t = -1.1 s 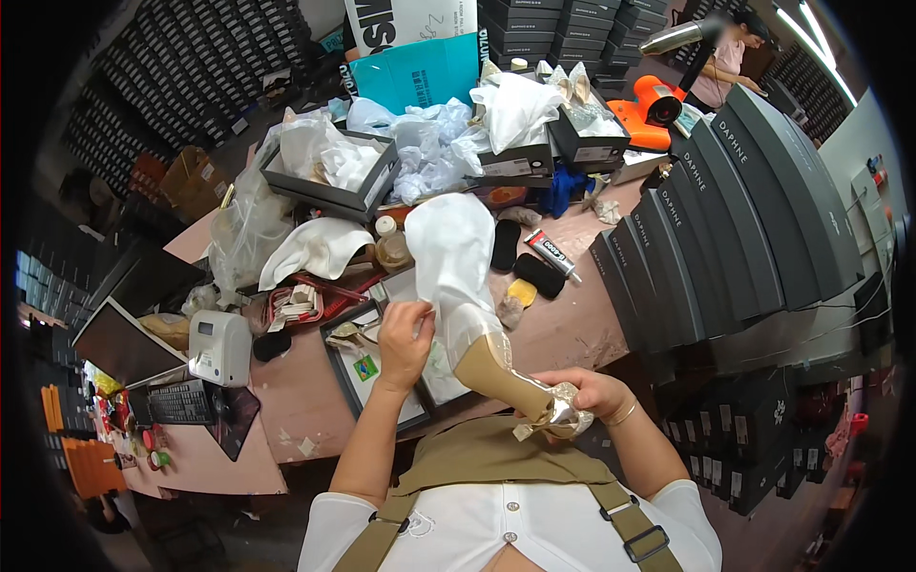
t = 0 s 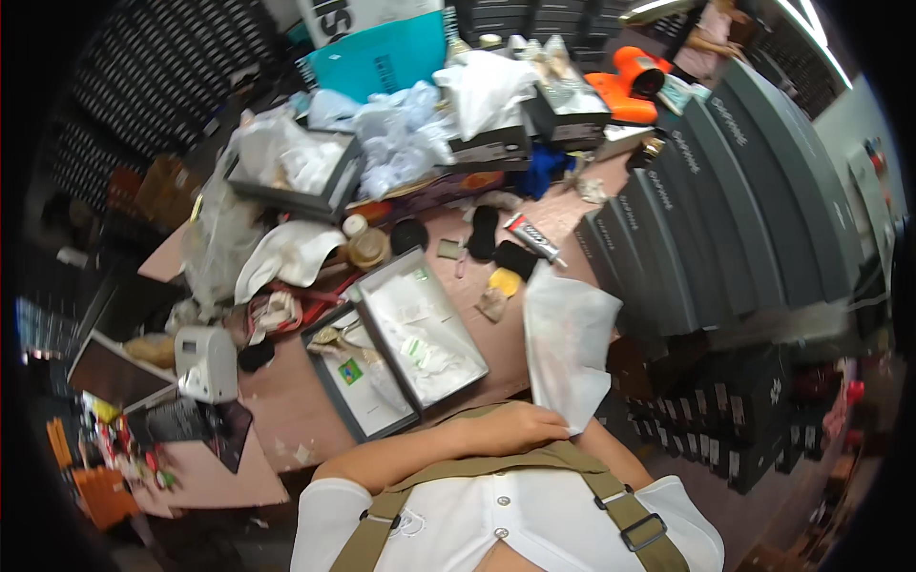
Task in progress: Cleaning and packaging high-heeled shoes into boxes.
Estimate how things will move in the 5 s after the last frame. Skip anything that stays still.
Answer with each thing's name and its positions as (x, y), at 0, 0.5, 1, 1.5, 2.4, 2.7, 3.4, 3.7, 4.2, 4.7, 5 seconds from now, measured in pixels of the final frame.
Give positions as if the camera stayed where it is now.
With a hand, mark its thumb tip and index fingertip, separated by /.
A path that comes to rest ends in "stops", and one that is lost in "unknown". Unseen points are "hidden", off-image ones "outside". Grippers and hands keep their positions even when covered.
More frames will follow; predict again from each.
white fabric dust bag: (567, 343) (543, 313) stops
gold high-heeled shoe: (343, 340) (343, 340) (343, 340) (343, 340) (378, 451) (389, 411) (430, 419) (433, 369) (458, 383) (465, 359) hidden
white fabric dust bag: (432, 347) (435, 348) (410, 352) (394, 387) (317, 457) (345, 439) (331, 389) (343, 344) (375, 340) (439, 344) (337, 344)
left hand: (543, 441)/(573, 425) (419, 366)/(419, 360) (391, 358)/(390, 355) (391, 388)/(368, 370) (315, 426)/(316, 410) (362, 394)/(379, 383) (312, 335)/(303, 322) (321, 353)/(314, 336) (422, 397)/(424, 369) (466, 439)/(468, 399) (351, 368)/(357, 350)
right hand: (549, 339)/(538, 325) (508, 380)/(497, 368) (425, 343)/(421, 331) (416, 360)/(407, 351) (376, 422)/(372, 427) (385, 413)/(370, 379) (511, 417)/(458, 414) (456, 368)/(432, 357) (465, 355)/(438, 348) (434, 345)/(416, 324) (421, 403)/(404, 386)

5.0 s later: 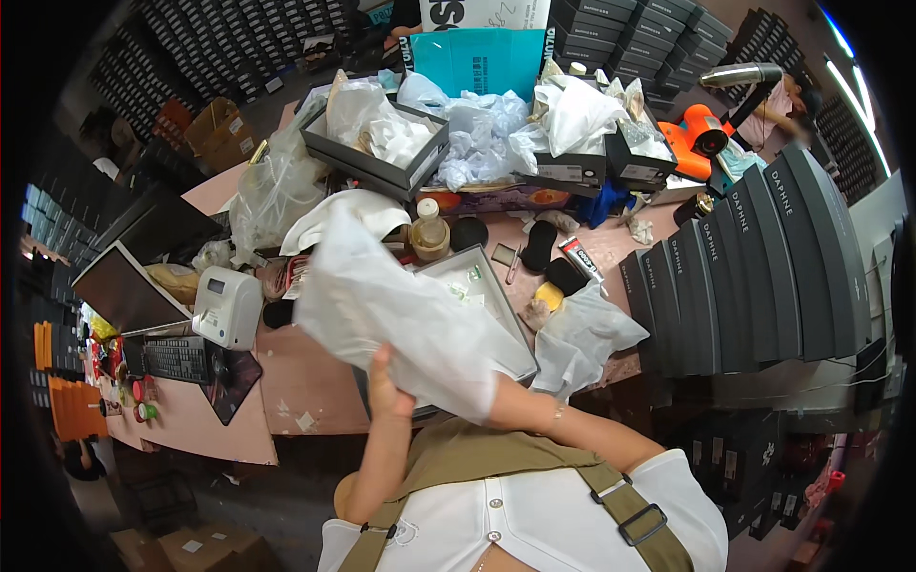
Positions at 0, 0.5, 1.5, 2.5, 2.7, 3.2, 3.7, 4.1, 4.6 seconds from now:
white fabric dust bag: (582, 336) (582, 336) (582, 336) (595, 346) (575, 381) (572, 341) (580, 322) (478, 304) (461, 314)
white fabric dust bag: (394, 317) (540, 343) (492, 332) (466, 315) (466, 315) (466, 315) (484, 340) (479, 370) (479, 370)
left hand: (394, 346)/(399, 331) (498, 401)/(521, 353) (487, 339)/(474, 328) (541, 319)/(553, 331) (536, 358)/(548, 344) (552, 328)/(544, 308) (491, 307)/(488, 298) (466, 338)/(464, 323) (463, 353)/(462, 336)
right hand: (459, 393)/(446, 373) (544, 367)/(525, 360) (566, 389)/(585, 355) (559, 371)/(544, 354) (492, 441)/(474, 439) (591, 351)/(564, 341) (603, 312)/(577, 305) (492, 297)/(495, 276) (471, 315)/(462, 278)

